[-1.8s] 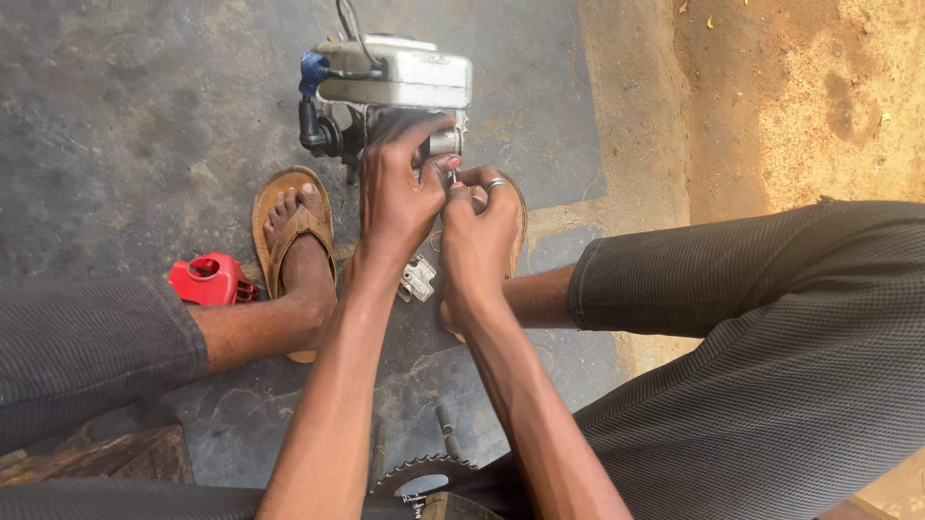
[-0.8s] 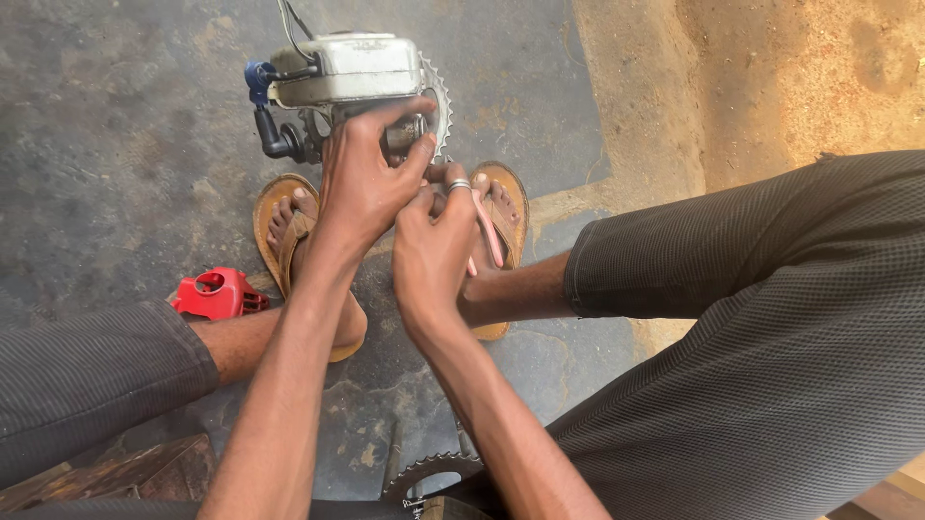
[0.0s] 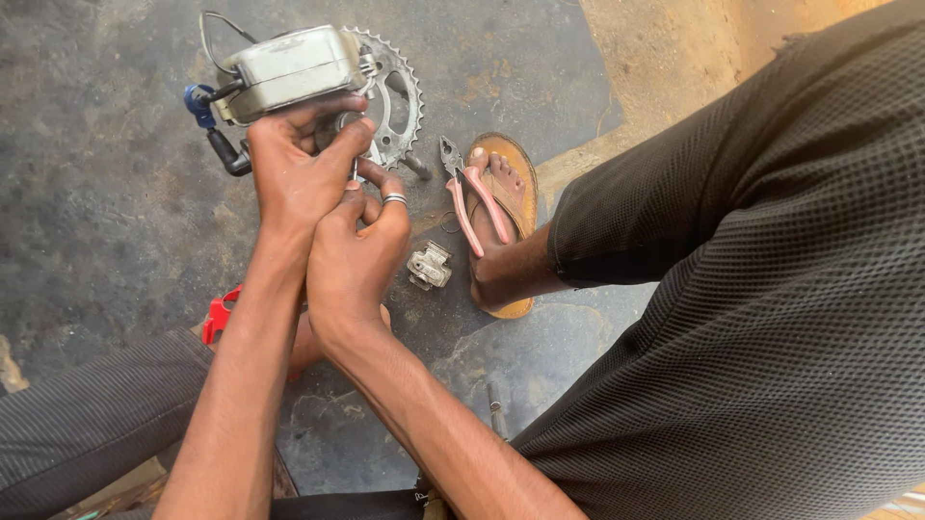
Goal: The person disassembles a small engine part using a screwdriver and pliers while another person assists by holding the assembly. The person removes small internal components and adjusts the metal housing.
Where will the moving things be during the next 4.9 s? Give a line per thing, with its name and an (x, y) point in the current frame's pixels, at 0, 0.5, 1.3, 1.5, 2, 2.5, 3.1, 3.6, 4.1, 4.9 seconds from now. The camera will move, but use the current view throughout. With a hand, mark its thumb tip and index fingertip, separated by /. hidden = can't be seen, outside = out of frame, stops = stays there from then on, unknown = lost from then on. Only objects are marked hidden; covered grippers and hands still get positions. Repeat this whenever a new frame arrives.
small engine with white tank and piston: (296, 92) (313, 83) (271, 72) (297, 96) (301, 105) (298, 97) (296, 95) (293, 102) (292, 104) (302, 109)
small green-handled screwdriver: (354, 176) (356, 174) (444, 202) (393, 184) (341, 212) (340, 222) (374, 201) (382, 194) (368, 205) (325, 225)
left hand: (367, 124)/(365, 103) (369, 126)/(375, 111) (305, 99)/(314, 84) (306, 128)/(317, 116) (295, 148)/(307, 136) (333, 144)/(332, 130) (358, 146)/(353, 139) (318, 171)/(286, 148) (316, 172)/(280, 155) (299, 152)/(282, 159)
right hand: (351, 189)/(351, 165) (347, 186)/(349, 164) (371, 180)/(375, 160) (388, 183)/(401, 160) (337, 220)/(340, 199) (334, 235)/(339, 209) (371, 207)/(363, 196) (377, 205)/(369, 197) (362, 211)/(355, 207) (325, 233)/(323, 219)

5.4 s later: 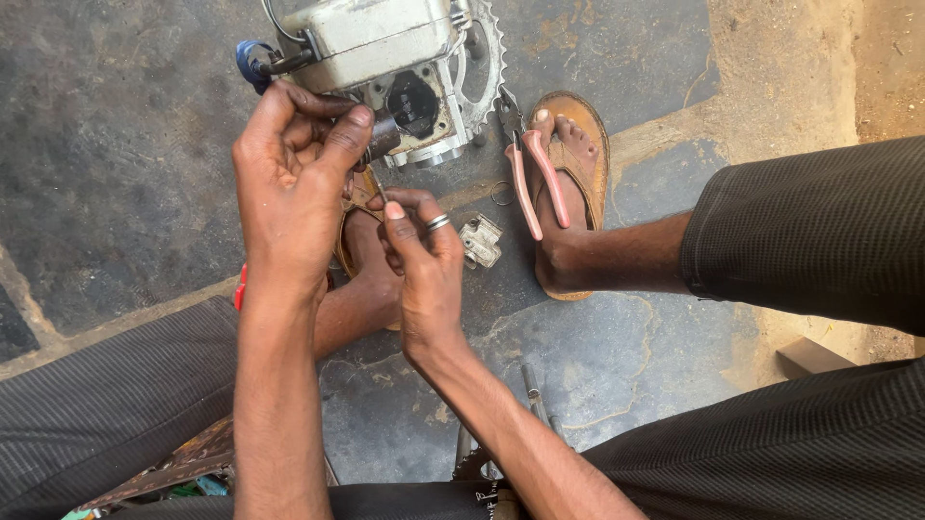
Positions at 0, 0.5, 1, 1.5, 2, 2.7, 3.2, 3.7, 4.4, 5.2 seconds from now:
small engine with white tank and piston: (379, 61) (378, 67) (371, 64) (367, 61) (377, 47) (387, 43) (386, 41) (388, 47) (399, 50) (402, 48)
small green-handled screwdriver: (384, 199) (409, 159) (443, 128) (440, 140) (489, 121) (482, 168) (470, 164) (465, 166) (465, 175) (464, 152)
left hand: (358, 112)/(344, 115) (355, 113)/(352, 121) (356, 112)/(356, 119) (365, 123)/(365, 109) (459, 127)/(427, 68) (466, 108)/(455, 46) (460, 108)/(453, 41) (464, 106)/(449, 42) (468, 102)/(451, 42) (472, 97)/(454, 36)
right hand: (389, 207)/(376, 205) (420, 169)/(412, 160) (442, 138)/(418, 116) (410, 144)/(427, 144) (483, 131)/(483, 118) (482, 180)/(485, 154) (470, 175)/(470, 160) (463, 174)/(465, 159) (457, 170)/(462, 161) (459, 163)/(458, 144)

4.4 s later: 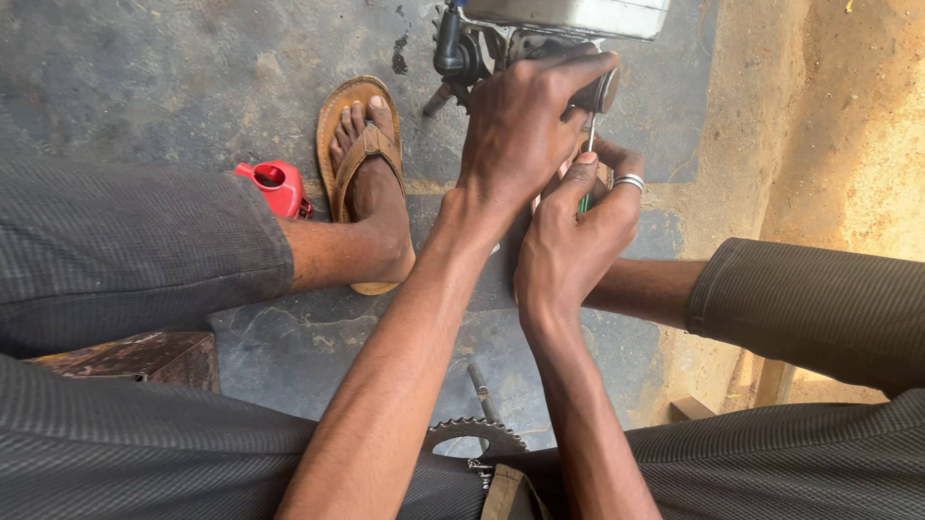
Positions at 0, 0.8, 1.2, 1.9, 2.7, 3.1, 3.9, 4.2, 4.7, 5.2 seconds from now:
small engine with white tank and piston: (555, 32) (554, 32) (553, 32) (537, 38) (534, 36) (541, 29) (558, 1) (550, 1) (550, 5) (549, 17)
small green-handled screwdriver: (588, 162) (594, 142) (595, 135) (592, 130) (600, 120) (607, 119) (601, 111) (602, 103) (598, 92) (596, 115)
left hand: (584, 105)/(613, 49) (587, 103)/(611, 46) (587, 102)/(610, 45) (581, 88)/(602, 34) (593, 87)/(613, 31) (599, 93)/(622, 33) (592, 89)/(614, 30) (589, 82)/(604, 26) stops
right hand: (591, 153)/(586, 149) (588, 149)/(587, 133) (594, 142)/(594, 136) (592, 134)/(590, 127) (595, 125)/(600, 122) (605, 128)/(605, 122) (594, 126)/(594, 108) (601, 126)/(596, 116) (601, 107)/(589, 140) (601, 120)/(588, 156)

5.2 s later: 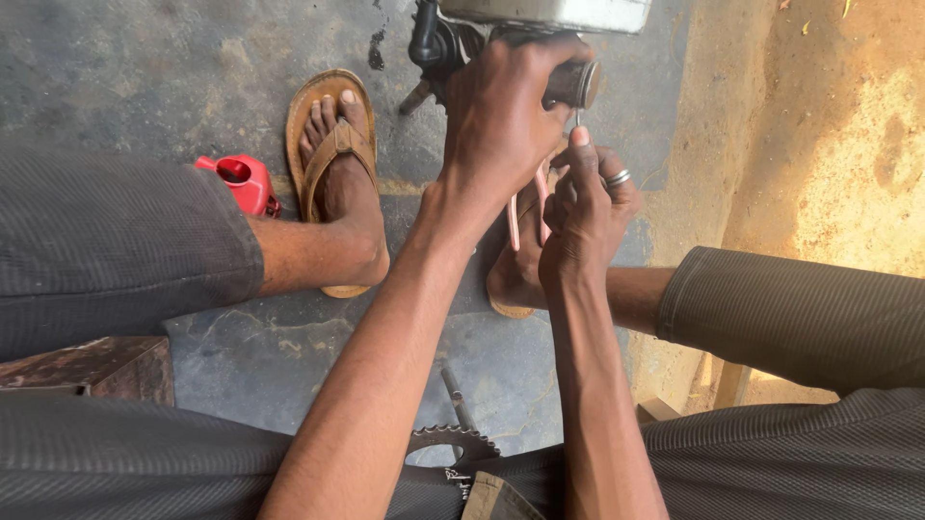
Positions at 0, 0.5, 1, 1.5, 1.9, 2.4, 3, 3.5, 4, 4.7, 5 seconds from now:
small green-handled screwdriver: (578, 127) (575, 152) (573, 145) (568, 114) (572, 143) (569, 146) (567, 142) (565, 139) (560, 143) (551, 136) (545, 138)
left hand: (568, 96)/(586, 48) (570, 91)/(586, 44) (560, 88)/(578, 40) (556, 89)/(574, 37) (550, 92)/(568, 38) (550, 97)/(566, 40) (541, 83)/(575, 66) (536, 104)/(566, 49) (535, 102)/(562, 50) (538, 101)/(563, 51) (525, 87)/(566, 64)
right hand: (583, 133)/(568, 167) (586, 131)/(563, 164) (576, 121)/(564, 160) (572, 115)/(561, 156) (574, 109)/(561, 153) (568, 119)/(553, 158) (547, 109)/(547, 163) (570, 151)/(551, 178) (564, 150)/(548, 157) (552, 136)/(531, 154) (545, 145)/(528, 152)

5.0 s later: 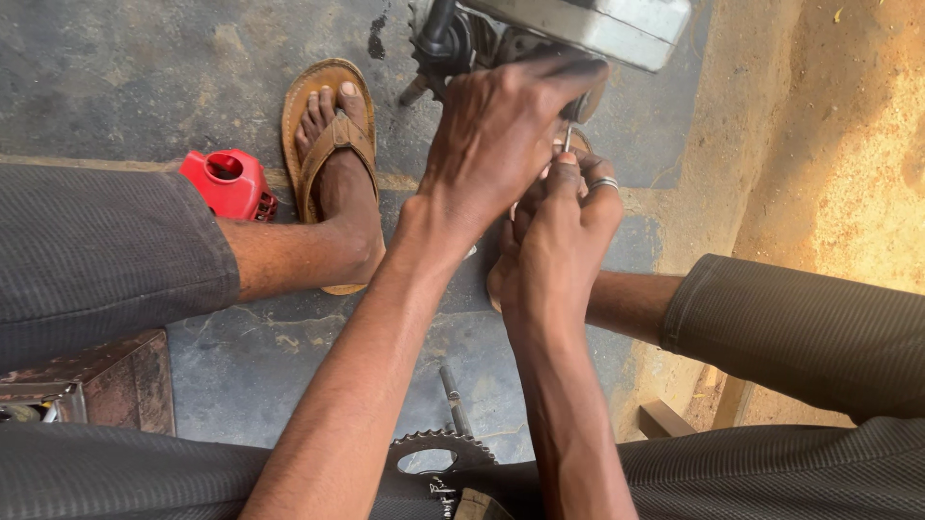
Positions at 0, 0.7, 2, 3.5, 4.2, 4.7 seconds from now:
small engine with white tank and piston: (561, 36) (526, 30) (529, 31) (534, 28) (541, 26) (541, 22)
small green-handled screwdriver: (567, 147) (576, 157) (612, 132) (626, 123) (635, 121) (648, 115)
left hand: (548, 90)/(594, 66) (557, 92)/(590, 44) (544, 104)/(588, 59) (549, 104)/(585, 62) (553, 106)/(591, 56) (551, 105)/(594, 48)
right hand: (566, 156)/(548, 161) (585, 144)/(578, 143) (578, 124)/(580, 104) (570, 125)/(610, 93) (578, 124)/(606, 101) (584, 100)/(607, 116)

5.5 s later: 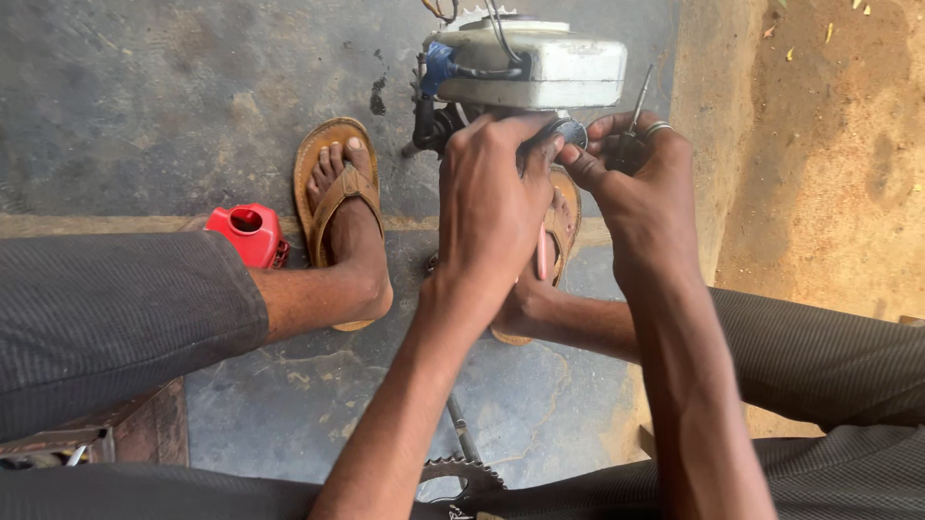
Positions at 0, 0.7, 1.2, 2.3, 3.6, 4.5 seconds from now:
small engine with white tank and piston: (526, 79) (508, 81) (511, 90) (509, 90) (505, 85) (512, 81)
small green-handled screwdriver: (632, 127) hidden hidden hidden (569, 157) (574, 143)
left hand: (550, 146)/(544, 125) (535, 139)/(532, 134) (533, 149)/(534, 147) (537, 153)/(537, 139) (540, 149)/(545, 143) (524, 165)/(547, 117)
right hand: (559, 155)/(584, 143) (552, 159)/(574, 152) (552, 167)/(578, 159) (557, 158)/(570, 162) (576, 175)/(579, 174) (582, 150)/(581, 162)

